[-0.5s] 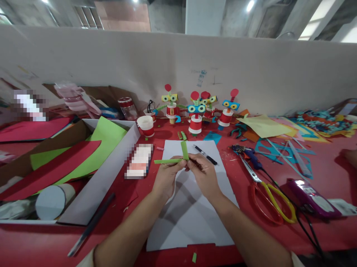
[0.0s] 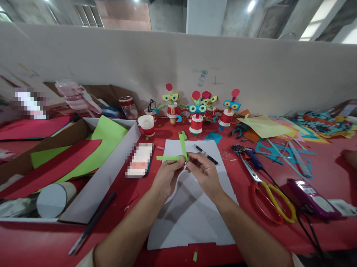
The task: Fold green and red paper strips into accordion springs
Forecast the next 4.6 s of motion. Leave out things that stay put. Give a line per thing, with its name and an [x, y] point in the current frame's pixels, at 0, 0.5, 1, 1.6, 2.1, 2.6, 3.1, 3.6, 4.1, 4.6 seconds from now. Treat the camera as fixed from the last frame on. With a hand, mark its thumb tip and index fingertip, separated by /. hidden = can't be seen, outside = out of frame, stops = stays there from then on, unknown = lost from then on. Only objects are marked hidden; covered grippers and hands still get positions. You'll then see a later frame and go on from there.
right hand: [187, 163]/[183, 155] [188, 161]/[184, 157] [189, 161]/[185, 160] [186, 160]/[185, 157] [187, 162]/[186, 162] [186, 163]/[184, 159] [189, 161]/[187, 158] [189, 162]/[185, 161] [189, 161]/[188, 159] [190, 158]/[188, 159]

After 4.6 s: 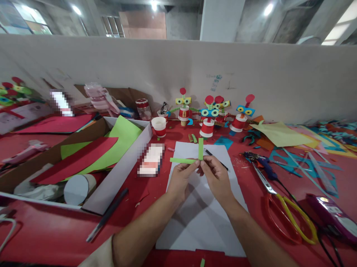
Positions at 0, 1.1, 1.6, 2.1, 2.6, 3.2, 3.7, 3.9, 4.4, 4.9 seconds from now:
left hand: [201, 162]/[201, 164] [201, 164]/[201, 165] [200, 161]/[201, 160] [200, 165]/[197, 159] [201, 168]/[199, 161] [197, 161]/[194, 159] [198, 163]/[194, 158] [200, 165]/[195, 162] [200, 164]/[197, 159] [197, 161]/[193, 161]
right hand: [201, 162]/[199, 163] [201, 162]/[200, 162] [201, 165]/[196, 161] [199, 167]/[202, 161] [202, 166]/[202, 163] [198, 169]/[199, 161] [199, 165]/[198, 162] [201, 166]/[199, 166] [201, 165]/[200, 163] [196, 165]/[197, 167]

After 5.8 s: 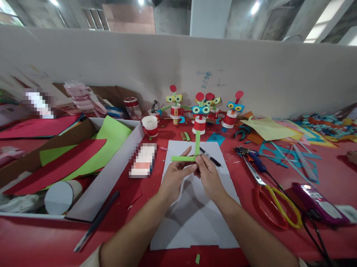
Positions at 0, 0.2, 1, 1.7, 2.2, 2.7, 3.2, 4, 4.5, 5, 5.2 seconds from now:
left hand: [198, 165]/[196, 152] [199, 166]/[198, 155] [192, 163]/[192, 161] [196, 169]/[196, 165] [193, 165]/[193, 165] [192, 163]/[192, 157] [193, 162]/[193, 160] [194, 162]/[192, 155] [196, 162]/[196, 161] [194, 165]/[191, 164] [195, 162]/[194, 165]
right hand: [197, 157]/[195, 167] [195, 157]/[189, 163] [191, 161]/[190, 166] [192, 164]/[194, 169] [191, 164]/[191, 167] [192, 163]/[194, 159] [191, 163]/[193, 163] [195, 160]/[192, 157] [194, 161]/[192, 158] [193, 163]/[193, 164] [193, 162]/[193, 162]

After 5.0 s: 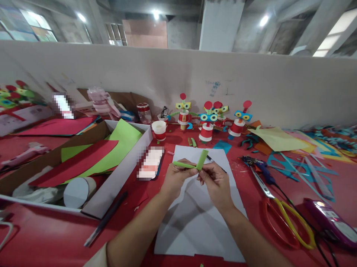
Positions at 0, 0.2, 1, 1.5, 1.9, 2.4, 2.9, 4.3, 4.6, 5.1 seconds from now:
left hand: [200, 171]/[198, 169] [202, 168]/[200, 171] [196, 164]/[194, 167] [200, 165]/[198, 169] [199, 166]/[196, 169] [201, 172]/[195, 177] [203, 171]/[200, 175] [197, 165]/[194, 164] [201, 169]/[199, 163] [199, 168]/[196, 165]
right hand: [199, 169]/[199, 170] [200, 168]/[199, 168] [197, 170]/[197, 166] [201, 169]/[201, 166] [200, 169]/[198, 166] [199, 175]/[197, 173] [200, 174]/[198, 172] [199, 166]/[197, 160] [203, 163]/[201, 161] [201, 164]/[199, 163]

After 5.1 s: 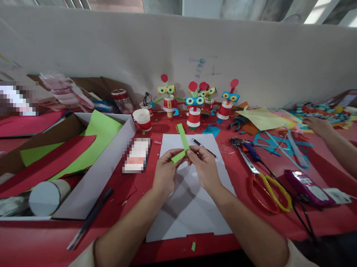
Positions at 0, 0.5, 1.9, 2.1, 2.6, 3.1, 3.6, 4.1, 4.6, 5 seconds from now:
left hand: [186, 155]/[183, 152] [185, 154]/[181, 152] [187, 153]/[186, 150] [185, 153]/[185, 151] [185, 152]/[183, 153] [183, 155]/[180, 155] [188, 156]/[183, 156] [184, 152]/[182, 153] stops
right hand: [188, 151]/[186, 150] [185, 153]/[187, 150] [186, 152]/[186, 149] [185, 154]/[185, 151] [188, 151]/[188, 152] [186, 154]/[184, 156] [185, 156]/[188, 160] [190, 150]/[193, 157] [179, 161]/[182, 150] [185, 158]/[181, 156]

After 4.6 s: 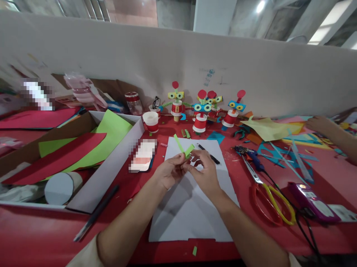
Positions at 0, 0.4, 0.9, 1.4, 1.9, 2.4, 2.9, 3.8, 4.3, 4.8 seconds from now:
folded green paper strips: [186, 154] [189, 155] [190, 153] [191, 154] [193, 156] [193, 155] [191, 154] [190, 154] [193, 153] [194, 155]
left hand: [187, 154]/[185, 154] [188, 155]/[187, 157] [190, 154]/[186, 157] [192, 157]/[190, 157] [195, 159]/[194, 159] [193, 156]/[195, 158] [192, 154]/[192, 159] [191, 154]/[188, 159] [194, 155]/[194, 159] [193, 158]/[194, 159]
right hand: [186, 163]/[189, 154] [191, 161]/[188, 159] [190, 158]/[190, 154] [191, 157]/[190, 156] [192, 158]/[194, 160] [193, 157]/[193, 158] [192, 156]/[191, 156] [189, 162]/[190, 153] [194, 156]/[194, 156] [194, 155]/[195, 156]

